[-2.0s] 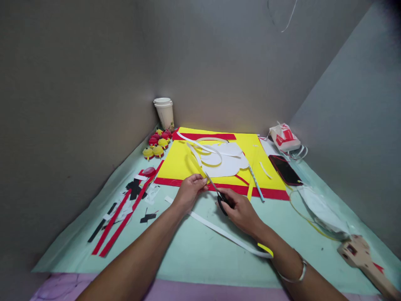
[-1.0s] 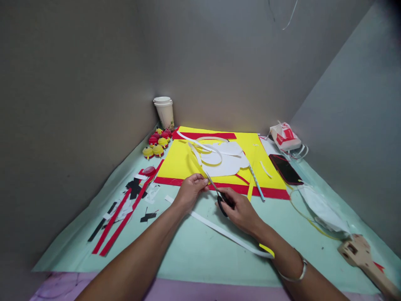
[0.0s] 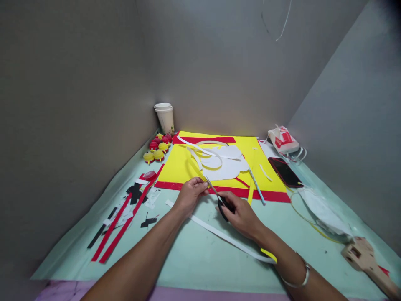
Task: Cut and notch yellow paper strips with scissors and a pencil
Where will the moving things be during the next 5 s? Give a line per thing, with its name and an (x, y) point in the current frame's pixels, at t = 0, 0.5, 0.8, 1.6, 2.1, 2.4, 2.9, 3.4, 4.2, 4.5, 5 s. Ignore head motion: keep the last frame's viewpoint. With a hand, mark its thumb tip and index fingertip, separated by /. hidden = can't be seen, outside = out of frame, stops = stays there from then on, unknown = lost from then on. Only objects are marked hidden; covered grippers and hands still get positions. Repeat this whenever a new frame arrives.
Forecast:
black-handled scissors: (219, 197) (223, 190) (224, 188) (221, 192) (217, 194) stops
right hand: (220, 208)/(216, 197) (221, 197)/(220, 189) (222, 192)/(221, 184) (220, 196)/(216, 192) (217, 201)/(214, 195) (217, 202)/(213, 196) (218, 205)/(213, 197) (217, 208)/(214, 196) (219, 207)/(214, 194) stops

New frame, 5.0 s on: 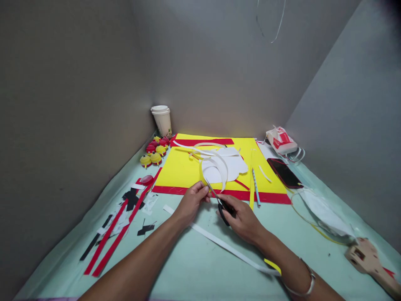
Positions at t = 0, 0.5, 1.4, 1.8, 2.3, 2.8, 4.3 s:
black-handled scissors: (218, 199) (219, 200) (219, 201) (218, 202) (230, 188) stops
yellow paper strip: (202, 176) (202, 176) (198, 178) (195, 178) (208, 183) (214, 180) (201, 175)
left hand: (212, 188)/(210, 191) (211, 187)/(208, 193) (207, 183)/(209, 188) (204, 181)/(207, 190) (218, 193)/(216, 207) (222, 198)/(219, 211) (209, 182)/(206, 187)
right hand: (222, 212)/(215, 197) (220, 210)/(215, 198) (219, 212)/(214, 200) (218, 214)/(214, 202) (222, 204)/(225, 183) (222, 204)/(228, 182) (224, 203)/(226, 187)

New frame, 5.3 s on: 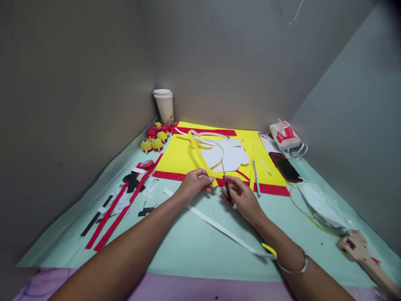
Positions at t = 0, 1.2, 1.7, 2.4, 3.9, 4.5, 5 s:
black-handled scissors: (226, 182) (219, 190) (219, 190) (227, 176) (225, 177) (227, 202) (225, 204)
yellow paper strip: (204, 164) (201, 161) (201, 161) (207, 163) (206, 163) (203, 173) (235, 194)
left hand: (217, 178)/(209, 179) (211, 170)/(206, 175) (211, 170)/(206, 175) (218, 184)/(215, 181) (212, 172)/(209, 179) (200, 166)/(197, 168) (194, 169)/(192, 167)
right hand: (223, 187)/(223, 178) (218, 197)/(215, 189) (216, 199)/(214, 190) (228, 187)/(226, 172) (219, 197)/(223, 172) (233, 226)/(227, 199) (243, 219)/(241, 213)

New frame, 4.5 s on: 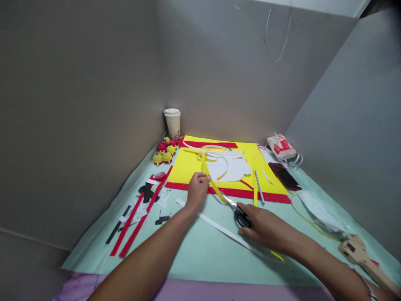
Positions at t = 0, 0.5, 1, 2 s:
yellow paper strip: (211, 182) (242, 201) (235, 218) (235, 218)
left hand: (210, 176)/(206, 178) (205, 179)/(203, 177) (211, 189)/(213, 185) (212, 190)/(215, 186)
right hand: (243, 231)/(235, 206) (252, 224)/(250, 219) (170, 119)/(170, 114) (166, 117)/(174, 103)

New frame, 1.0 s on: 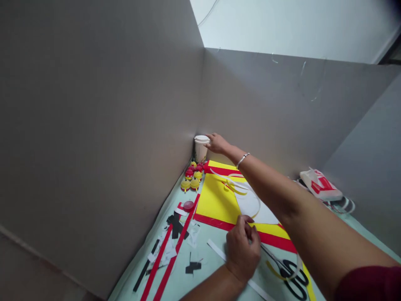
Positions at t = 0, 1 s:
right hand: (205, 145)/(205, 140) (201, 142)/(209, 130)

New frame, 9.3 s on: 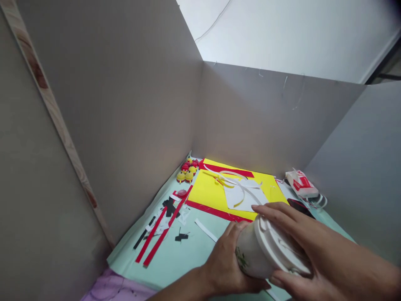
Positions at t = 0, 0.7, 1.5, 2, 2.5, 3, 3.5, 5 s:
white lidded cup: (266, 249) (256, 230) (256, 237) (256, 237) (255, 236) (258, 242) (257, 235) (239, 221)
left hand: (269, 293)/(254, 226) (256, 262)/(239, 215) unknown
right hand: (283, 265)/(252, 216) (281, 247)/(256, 199) (269, 251)/(257, 202) (267, 255)/(254, 201) (268, 256)/(252, 203) (274, 259)/(250, 208) (270, 252)/(253, 201) (237, 224)/(244, 192)

